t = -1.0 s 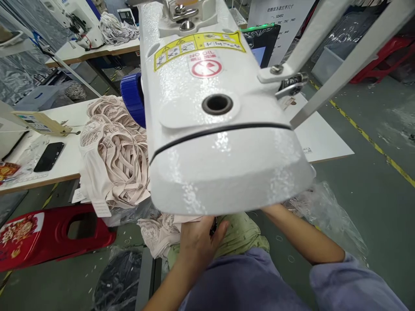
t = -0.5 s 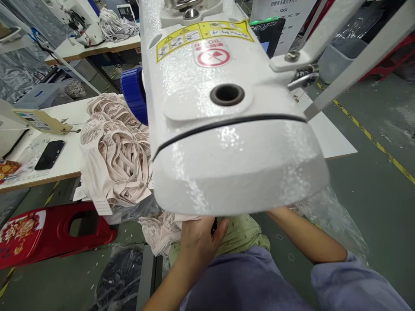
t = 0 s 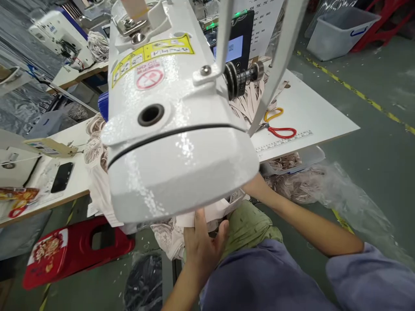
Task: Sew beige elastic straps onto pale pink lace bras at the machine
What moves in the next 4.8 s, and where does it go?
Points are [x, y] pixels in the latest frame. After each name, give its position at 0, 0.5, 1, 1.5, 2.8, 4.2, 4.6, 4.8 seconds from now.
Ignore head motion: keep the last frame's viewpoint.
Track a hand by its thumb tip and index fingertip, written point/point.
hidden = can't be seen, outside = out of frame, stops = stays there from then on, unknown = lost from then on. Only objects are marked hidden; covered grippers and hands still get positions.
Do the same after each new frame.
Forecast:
pale pink lace bra: [211, 213] [212, 208] [212, 207] [235, 222] [237, 241] [178, 240] [298, 263] [281, 237]
left hand: [223, 220]/[200, 200] [225, 219]/[206, 196] [223, 219]/[204, 196] [256, 250]/[233, 221] unknown
right hand: [222, 166]/[221, 168] [230, 187]/[234, 187] [229, 190]/[232, 187] [247, 211]/[246, 220] [241, 255]/[236, 253] [204, 250]/[204, 241] [290, 253]/[296, 257] unknown

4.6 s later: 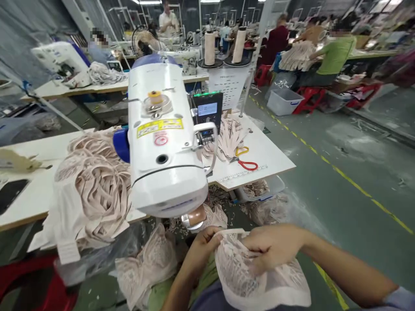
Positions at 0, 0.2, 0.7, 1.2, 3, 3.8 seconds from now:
pale pink lace bra: [253, 275] [244, 256] [225, 238] [214, 241] [199, 261] [206, 232]
left hand: [222, 231]/[221, 242] [229, 239]/[221, 249] [211, 238]/[214, 234] [212, 234]/[216, 249] [192, 223]/[201, 215] [190, 230]/[198, 224]

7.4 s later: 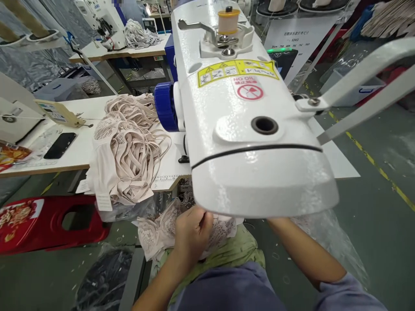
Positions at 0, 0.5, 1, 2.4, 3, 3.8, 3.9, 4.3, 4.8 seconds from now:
pale pink lace bra: [220, 230] [227, 231] [259, 249] [240, 239] [231, 244] [241, 231] [240, 231] [239, 231] [242, 229]
left hand: [205, 210]/[201, 236] [216, 209]/[212, 210] [239, 249]/[227, 262] [226, 255]/[227, 262] [211, 252]/[210, 235] [210, 253]/[217, 257] [212, 248]/[218, 252] [216, 244]/[218, 249] [218, 245]/[220, 249]

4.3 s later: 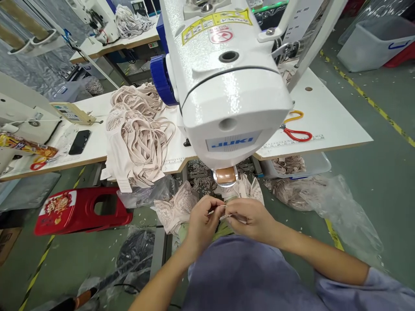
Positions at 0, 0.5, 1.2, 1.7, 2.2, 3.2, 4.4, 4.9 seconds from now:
pale pink lace bra: [241, 194] [244, 191] [242, 209] [239, 209] [240, 194] [236, 195] hidden [248, 195]
left hand: [221, 205]/[224, 210] [222, 205]/[225, 209] [228, 204]/[231, 206] [229, 199]/[225, 209] [218, 185]/[223, 181] [216, 184]/[225, 180] [223, 190]/[224, 180] [217, 188]/[223, 172]
right hand: [229, 215]/[233, 224] [229, 211]/[227, 215] [236, 201]/[235, 209] [235, 205]/[231, 208] [233, 173]/[238, 182] [238, 180]/[240, 164] [231, 165]/[222, 162] [234, 167]/[222, 156]

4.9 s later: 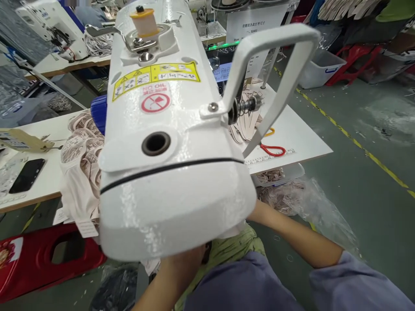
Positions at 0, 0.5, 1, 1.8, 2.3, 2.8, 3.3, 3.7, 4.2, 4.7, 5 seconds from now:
pale pink lace bra: [232, 232] [219, 225] [211, 279] [202, 239] [208, 246] [223, 241] [213, 251] [212, 248] [208, 252] [206, 250] [204, 251]
red and yellow scissors: [268, 144] [268, 144] hidden hidden hidden [263, 144] [271, 171] [236, 257] [212, 253] [215, 258] [207, 254]
left hand: [198, 226]/[203, 205] [195, 228]/[192, 220] [190, 254]/[194, 263] [180, 236]/[187, 237] [189, 233]/[193, 240] [200, 233]/[199, 246] [194, 235]/[199, 239] [195, 232]/[203, 236] [193, 239]/[199, 244] [190, 231]/[195, 242] [191, 231]/[195, 241]
right hand: [214, 199]/[201, 186] [217, 201]/[211, 185] [202, 284]/[209, 278] [195, 244]/[194, 243] [193, 234]/[191, 237] [266, 152]/[256, 143] [272, 167]/[275, 164] [250, 256]/[239, 240] [228, 246]/[218, 236] [232, 255]/[223, 238] [225, 249]/[216, 235]

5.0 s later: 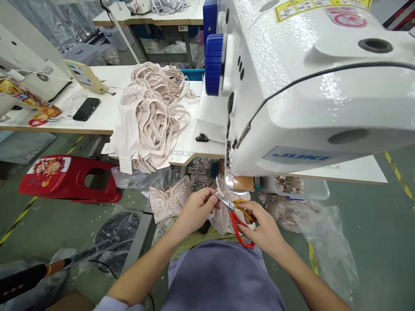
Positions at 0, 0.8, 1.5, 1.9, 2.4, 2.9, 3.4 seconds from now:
pale pink lace bra: [227, 214] [238, 213] [260, 216] [259, 202] [258, 201] [240, 202] [250, 194]
red and yellow scissors: [237, 214] [313, 166] [333, 153] stops
left hand: [219, 195]/[219, 204] [214, 195]/[221, 196] [264, 209]/[252, 225] [239, 193]/[241, 188] [236, 185]/[229, 197] [234, 187]/[231, 187] [230, 184]/[227, 184]
right hand: [241, 222]/[236, 208] [299, 160]/[300, 163] [276, 205]/[249, 202] [254, 171]/[252, 170] [246, 162]/[253, 165] [247, 160]/[250, 165] [247, 160]/[244, 162]

